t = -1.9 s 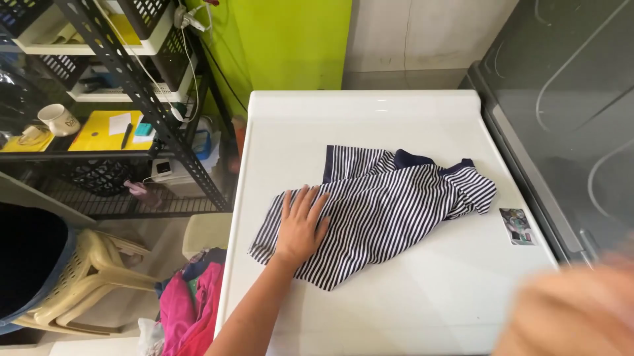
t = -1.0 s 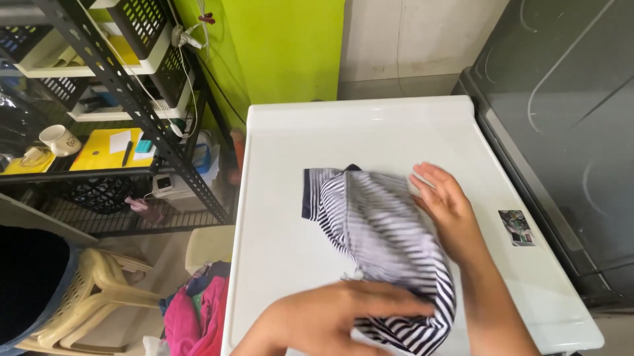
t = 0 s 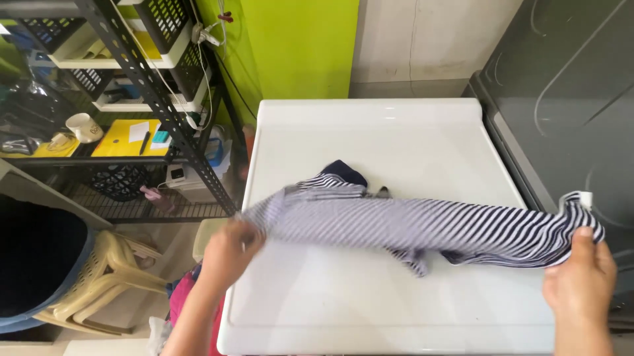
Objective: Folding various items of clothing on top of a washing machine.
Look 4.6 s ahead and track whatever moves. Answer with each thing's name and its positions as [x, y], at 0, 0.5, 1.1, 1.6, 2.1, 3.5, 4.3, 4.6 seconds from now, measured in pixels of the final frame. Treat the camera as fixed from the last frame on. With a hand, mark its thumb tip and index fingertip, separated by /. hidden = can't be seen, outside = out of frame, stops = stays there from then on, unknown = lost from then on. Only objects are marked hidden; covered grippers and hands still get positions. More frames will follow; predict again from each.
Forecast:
navy and white striped polo shirt: [406, 222] [367, 276] [428, 294] [381, 191] [382, 201] [384, 251] [387, 263] [384, 246]
left hand: [263, 239]/[259, 243] [305, 237]/[309, 228] [316, 229]/[311, 221] [333, 265]/[316, 234] [280, 248]/[278, 244] [326, 249]/[323, 246] [332, 265]/[319, 246] [331, 258]/[314, 225]
right hand: [572, 231]/[558, 241] [475, 262]/[488, 250] [557, 225]/[549, 206] [439, 281]/[440, 253] [498, 275]/[491, 261] [335, 197]/[328, 195] [339, 202]/[329, 204] [370, 135]/[387, 105]

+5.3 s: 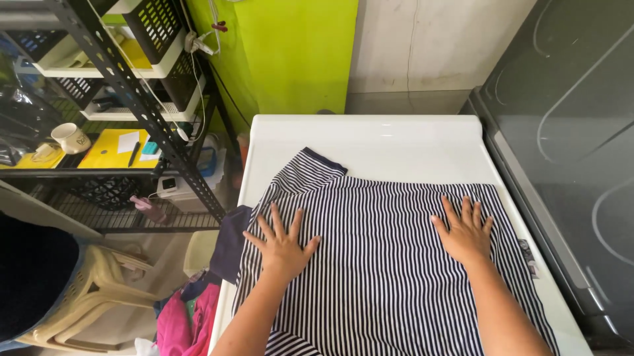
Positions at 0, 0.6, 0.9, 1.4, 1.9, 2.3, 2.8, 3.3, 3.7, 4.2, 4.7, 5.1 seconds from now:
navy and white striped polo shirt: [381, 262] [388, 261] [382, 265] [384, 262] [379, 250] [388, 263] [381, 246] [389, 244] [385, 257] [379, 258] [376, 262] [382, 256]
left hand: [318, 237]/[299, 210] [337, 221]/[319, 195] [332, 237]/[321, 211] outside/[358, 330] [266, 320]/[279, 307] [271, 334]/[282, 317] [280, 243]/[279, 236] [332, 269]/[323, 232] [333, 293]/[319, 248] [299, 210]/[280, 185] [298, 192]/[284, 185] [298, 180]/[291, 178]
right hand: [433, 214]/[444, 198] [440, 233]/[447, 207] [426, 296]/[431, 262] outside/[390, 338] [519, 344]/[509, 327] [535, 336]/[528, 323] [498, 269]/[499, 259] [470, 269]/[479, 240] [465, 283]/[473, 252] [469, 219]/[469, 202] [466, 206]/[460, 195] [482, 202]/[477, 198]

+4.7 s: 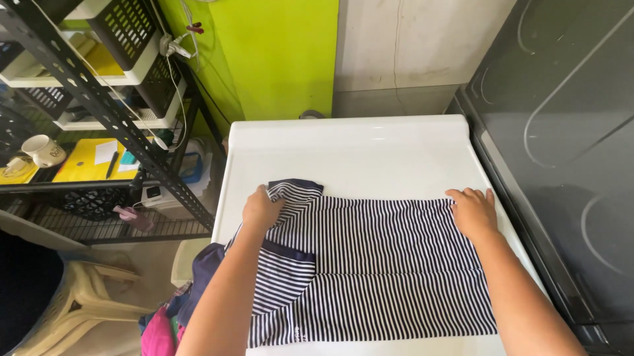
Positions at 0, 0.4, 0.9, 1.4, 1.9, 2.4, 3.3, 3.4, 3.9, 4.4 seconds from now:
navy and white striped polo shirt: [365, 267] [369, 263] [369, 286] [368, 287] [372, 284] [372, 284] [341, 287] [325, 290] [291, 286] [297, 280]
left hand: [282, 198]/[268, 191] [279, 188]/[270, 187] [259, 288]/[274, 272] [265, 315]/[266, 295] [328, 284]/[310, 248] [330, 285]/[308, 247] [281, 285]/[252, 255] [261, 284]/[243, 256] [234, 287]/[222, 258] [260, 301]/[260, 264]
right hand: [456, 205]/[450, 194] [471, 203]/[466, 197] [492, 262]/[480, 253] [485, 286]/[481, 275] [335, 294]/[331, 262] [465, 268]/[482, 247] [460, 252]/[469, 243] [419, 243]/[429, 229] [296, 273]/[304, 238] [336, 275]/[341, 247]

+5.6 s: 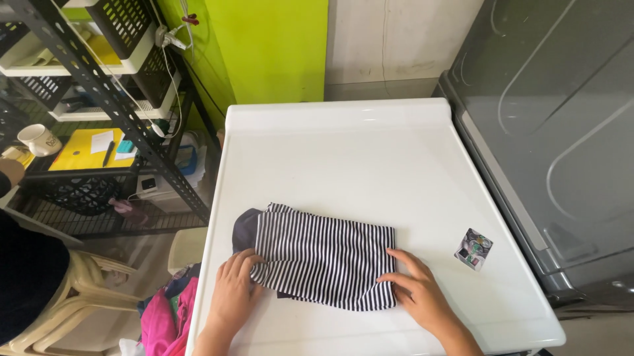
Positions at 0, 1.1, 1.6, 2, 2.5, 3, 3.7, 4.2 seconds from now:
navy and white striped polo shirt: [319, 255] [352, 258] [382, 183] [397, 153] [397, 138] [404, 135] [402, 126] [402, 126]
left hand: [257, 283]/[261, 260] [370, 290]/[350, 243] [400, 210]/[382, 178] unknown
right hand: [397, 287]/[380, 279] [371, 279]/[376, 243] [402, 200]/[404, 176] [420, 167]/[422, 147] [422, 152]/[422, 134] [422, 163]/[427, 144] [411, 176]/[416, 154] [336, 243]/[328, 212]

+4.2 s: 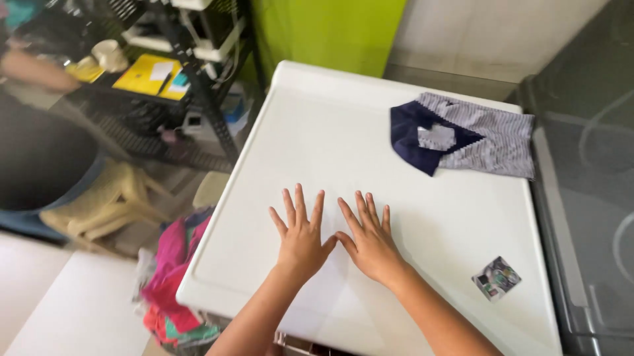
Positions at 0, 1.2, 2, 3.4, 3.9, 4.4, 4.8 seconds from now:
red long-sleeved shirt: [178, 292] [178, 292] [178, 292] [178, 292] [150, 312] [132, 333] outside
laundry basket full of clothes: [173, 287] [173, 287] [173, 287] [177, 290] [171, 300] [152, 321] outside
left hand: [339, 240]/[321, 193] [186, 316]/[168, 281] [225, 316]/[224, 297] [187, 328]/[184, 333] [175, 312]/[171, 316] [175, 350]/outside outside
right hand: [338, 233]/[340, 200] [167, 336]/[150, 316] [218, 317]/[221, 292] [210, 305]/[221, 275] [206, 312]/[216, 280] [201, 333]/[200, 300] outside/[168, 345]

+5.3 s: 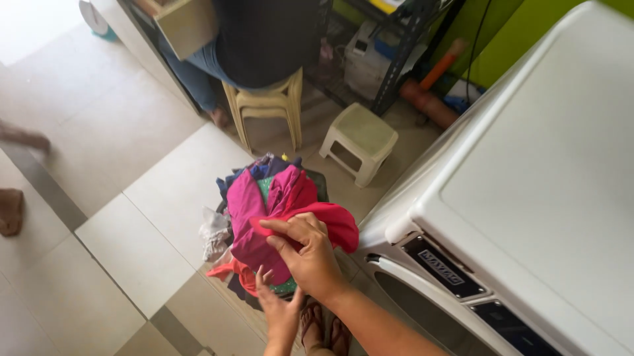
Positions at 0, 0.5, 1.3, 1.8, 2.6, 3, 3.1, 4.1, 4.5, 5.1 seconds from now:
red long-sleeved shirt: [317, 223] [573, 171] outside outside outside outside outside [631, 222] [575, 220] [549, 249]
left hand: [297, 282]/[260, 266] [384, 170]/[389, 148] outside outside outside outside outside [545, 214]/[566, 196] [557, 316]/[591, 259] outside/[627, 274]
right hand: [270, 239]/[265, 224] outside outside outside outside outside outside outside outside outside

